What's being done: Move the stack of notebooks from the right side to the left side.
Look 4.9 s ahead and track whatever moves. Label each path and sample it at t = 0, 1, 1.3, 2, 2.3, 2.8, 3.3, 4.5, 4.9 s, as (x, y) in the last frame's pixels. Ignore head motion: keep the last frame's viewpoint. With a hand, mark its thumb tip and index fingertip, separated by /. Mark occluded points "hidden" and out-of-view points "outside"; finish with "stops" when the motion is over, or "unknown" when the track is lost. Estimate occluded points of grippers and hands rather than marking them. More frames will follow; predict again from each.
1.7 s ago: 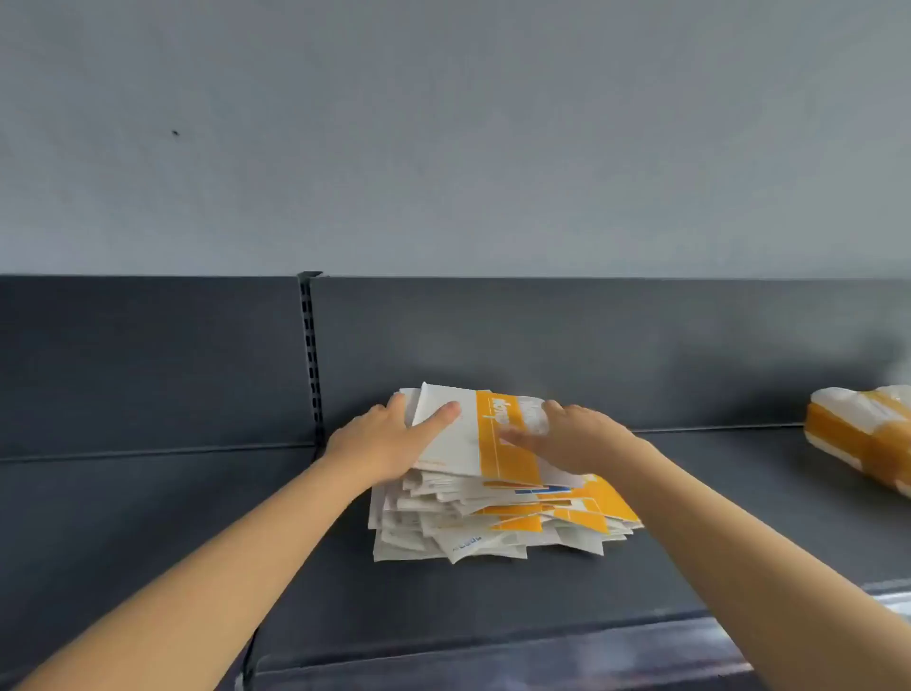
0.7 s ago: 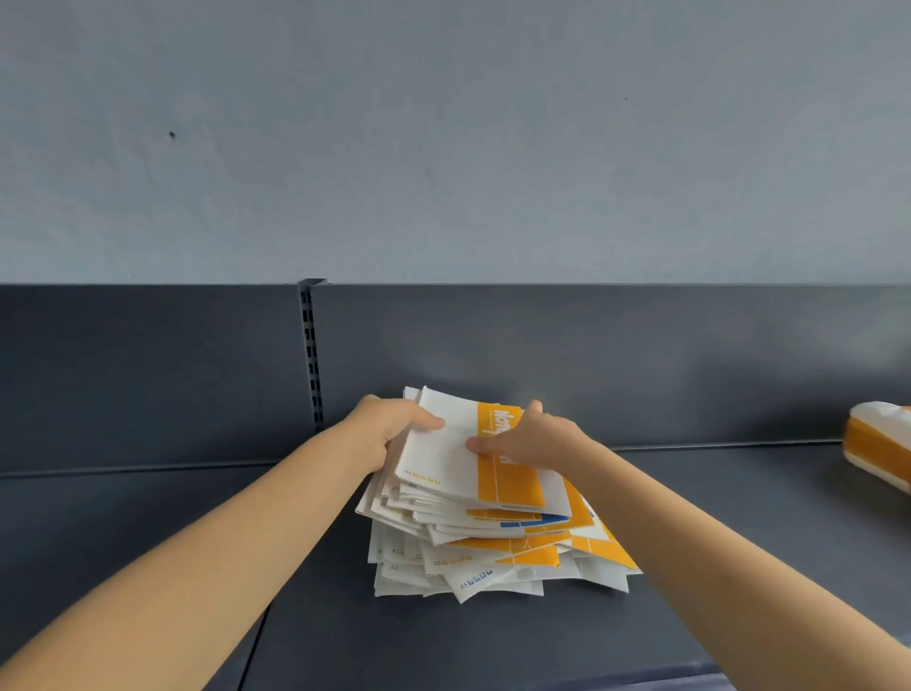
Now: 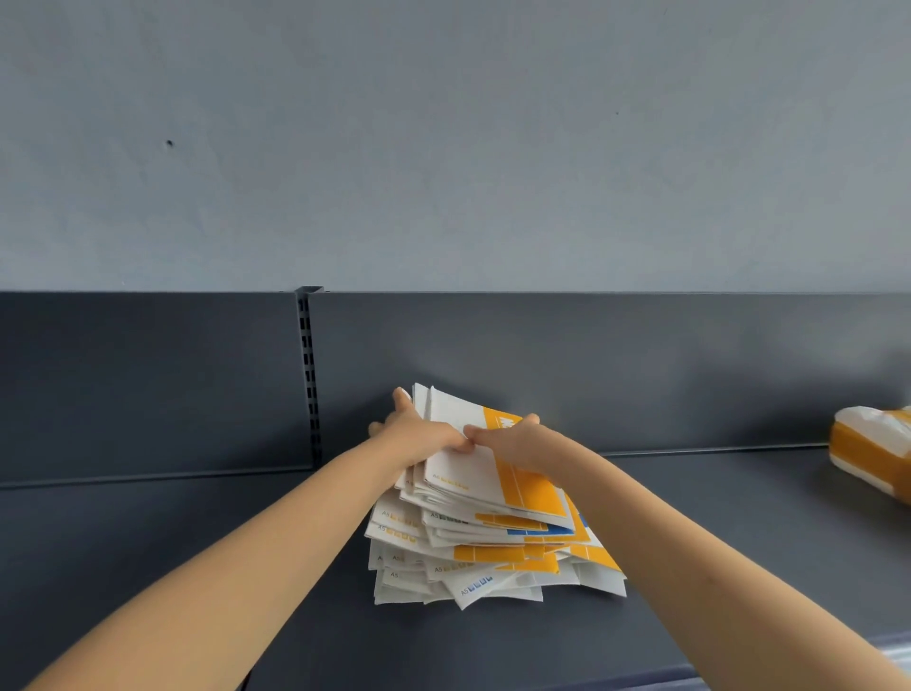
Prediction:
notebook stack with orange-striped cover: (484, 470) (379, 418) (139, 490) outside outside outside outside outside outside
left hand: (471, 437)/(395, 383) (358, 394)/(358, 403) (97, 447)/(127, 458) outside outside outside outside outside (50, 558)/(78, 500)
right hand: (461, 425)/(525, 420) (373, 383)/(431, 381) (136, 440)/(219, 435) outside outside outside outside outside (128, 564)/(191, 531)

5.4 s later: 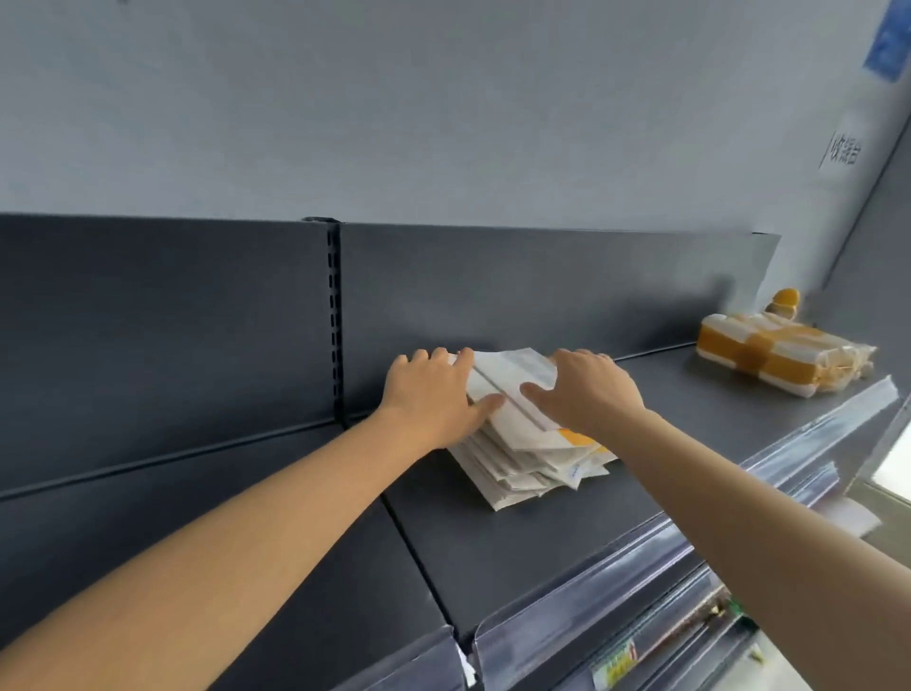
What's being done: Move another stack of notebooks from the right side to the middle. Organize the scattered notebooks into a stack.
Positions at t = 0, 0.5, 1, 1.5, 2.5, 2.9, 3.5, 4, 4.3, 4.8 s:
notebook stack with grey-striped cover: (520, 399) (533, 404) (502, 383) (408, 393) outside outside outside outside stops
notebook stack with blue-striped cover: hidden hidden hidden hidden (114, 514) (114, 514) (114, 514) (114, 514) (114, 514) (291, 502)
single grey-striped notebook: hidden hidden hidden hidden hidden hidden (409, 416) (409, 416) (409, 416) (410, 441)
left hand: (501, 391)/(464, 345) (541, 381)/(466, 343) (523, 363)/(453, 360) (418, 368)/(370, 345) outside outside outside outside (201, 486)/(162, 458) (306, 463)/(252, 450)
right hand: (526, 378)/(554, 368) (533, 378)/(556, 379) (528, 360)/(539, 362) (435, 343)/(460, 362) outside outside outside (82, 555)/(144, 532) (353, 472)/(385, 448) (432, 422)/(445, 408)

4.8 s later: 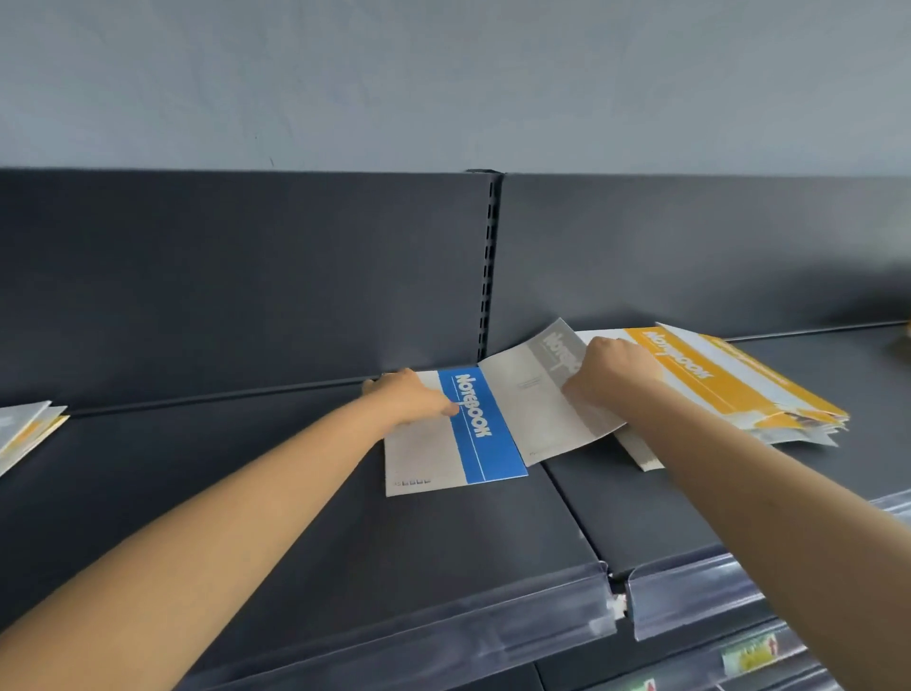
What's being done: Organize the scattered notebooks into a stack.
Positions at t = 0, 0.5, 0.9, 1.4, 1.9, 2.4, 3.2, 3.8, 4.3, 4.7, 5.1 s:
notebook stack with blue-striped cover: (448, 432) (527, 376) (681, 368) (661, 367) (693, 362) (655, 362) (641, 355) (663, 213) (636, 376) (670, 368) (698, 279)
single grey-striped notebook: (548, 395) (607, 360) (715, 362) hidden hidden hidden hidden hidden hidden hidden hidden
left hand: (461, 400)/(412, 384) (491, 350)/(493, 345) (647, 341)/(614, 336) (634, 342)/(592, 338) (671, 348)/(657, 347) (626, 346)/(618, 345) (618, 353)/(616, 346) (623, 200)/(606, 211) (611, 370)/(612, 365) (663, 350)/(646, 349) (707, 291)/(649, 253)
right hand: (579, 378)/(591, 365) (648, 329)/(649, 330) (723, 297)/(726, 340) (731, 336)/(756, 354) (720, 341)/(740, 362) (714, 355)/(735, 357) (719, 372)/(737, 370) (739, 367)/(751, 358) (732, 301)/(706, 366) (683, 359)/(684, 368) (715, 309)/(699, 282)

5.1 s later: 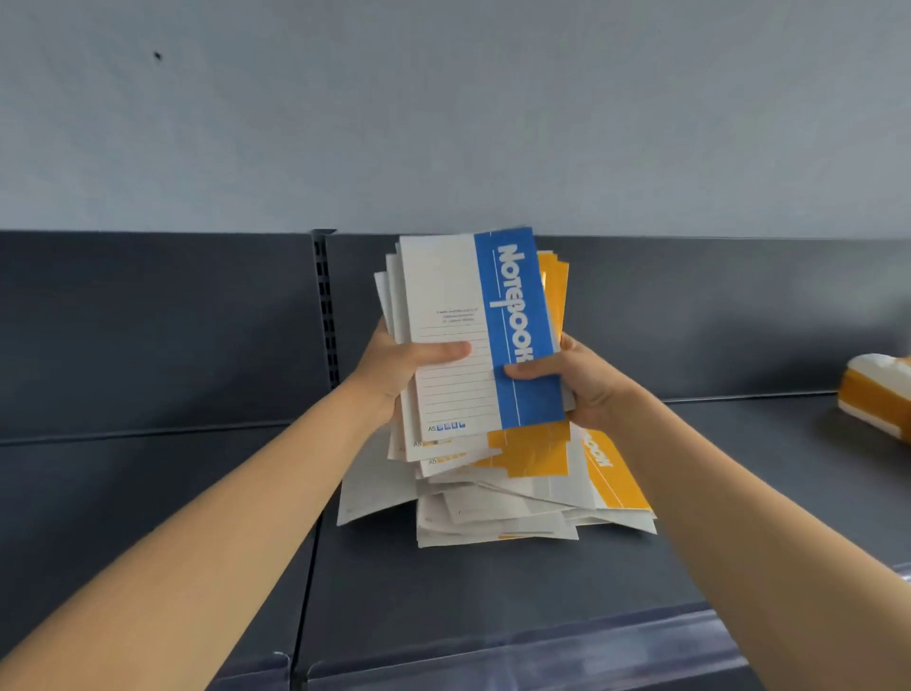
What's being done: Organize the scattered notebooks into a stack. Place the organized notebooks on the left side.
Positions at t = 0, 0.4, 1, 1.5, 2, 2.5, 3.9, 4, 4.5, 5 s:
notebook stack with blue-striped cover: (477, 342) (482, 331) (466, 391) (224, 454) outside outside stops
grey and white notebook stack: (491, 506) (491, 506) (491, 506) (491, 506) (491, 506) (491, 506) (443, 400) (481, 412) (564, 442) (618, 458)
left hand: (475, 355)/(450, 313) (475, 308)/(459, 281) (457, 375)/(442, 353) (192, 421)/(200, 421) outside outside (426, 401)/(411, 399) (459, 409)/(439, 403) (523, 431)/(461, 418) (592, 445)/(544, 415)
right hand: (500, 373)/(504, 345) (505, 317)/(522, 313) (477, 373)/(478, 367) (215, 429)/(267, 403) outside outside/(45, 420) (479, 401)/(484, 389) (516, 415)/(525, 410) (577, 434)/(610, 429) (590, 447)/(616, 435)

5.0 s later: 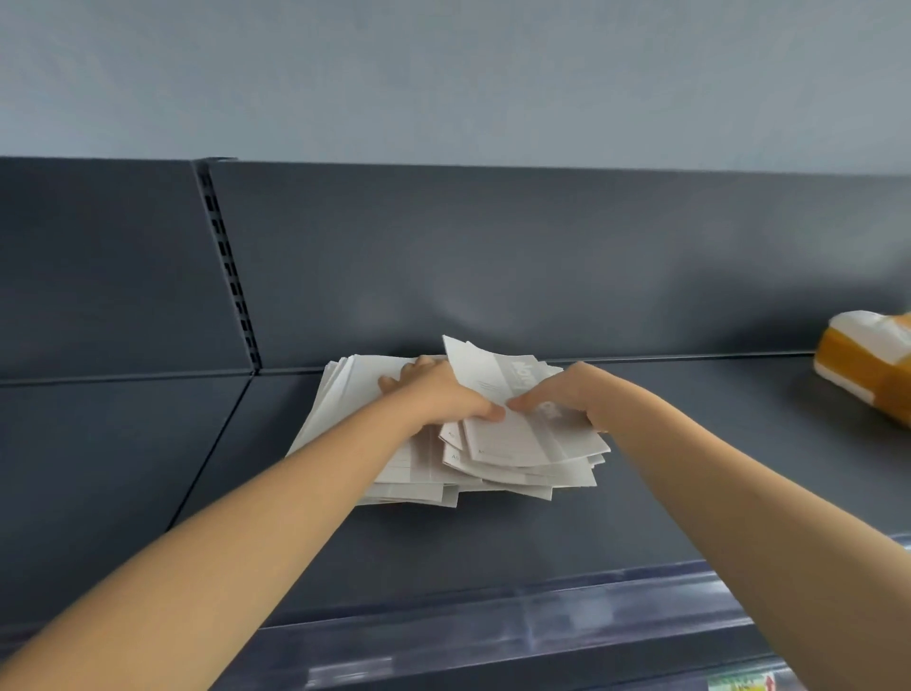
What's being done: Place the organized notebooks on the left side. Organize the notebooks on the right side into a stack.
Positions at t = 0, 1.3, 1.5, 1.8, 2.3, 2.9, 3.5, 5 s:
grey and white notebook stack: (515, 420) (510, 452) (523, 461) (534, 405) (516, 361) (355, 421) outside outside
left hand: (506, 405)/(467, 372) (498, 384)/(476, 380) (509, 403)/(497, 401) (503, 372)/(504, 376) (483, 311)/(488, 324) (344, 380)/(310, 368) outside (340, 378)/(318, 365)
right hand: (505, 407)/(543, 394) (495, 394)/(541, 386) (500, 399)/(551, 395) (518, 369)/(548, 379) (511, 327)/(515, 331) (380, 386)/(386, 378) outside (431, 388)/(474, 390)

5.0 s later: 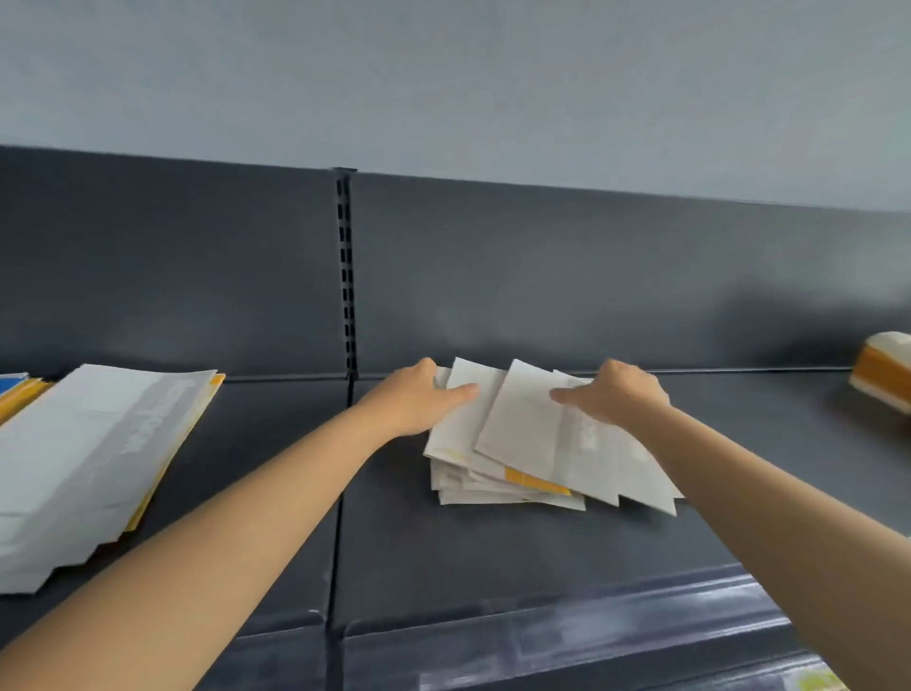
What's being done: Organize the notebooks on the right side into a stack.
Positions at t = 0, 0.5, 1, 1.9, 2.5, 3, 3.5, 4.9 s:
notebook stack with orange-striped cover: (477, 435) (478, 418) (419, 322) (298, 427) (266, 439) stops
thin bunch of grey and orange notebooks: (584, 449) (607, 444) (591, 444) (566, 439) (566, 439) (566, 439) (573, 428) (630, 395)
left hand: (478, 383)/(434, 371) (511, 378)/(508, 390) (405, 279)/(409, 296) (276, 388)/(279, 391) (270, 415)/(272, 352) (476, 402)/(450, 384) (480, 364)/(470, 349) (585, 376)/(578, 381)
right hand: (551, 394)/(590, 397) (565, 416)/(611, 394) (557, 385)/(598, 385) (258, 400)/(319, 382) (318, 386)/(358, 359) (583, 422)/(644, 428) (609, 442)/(651, 426) (604, 355)/(611, 378)

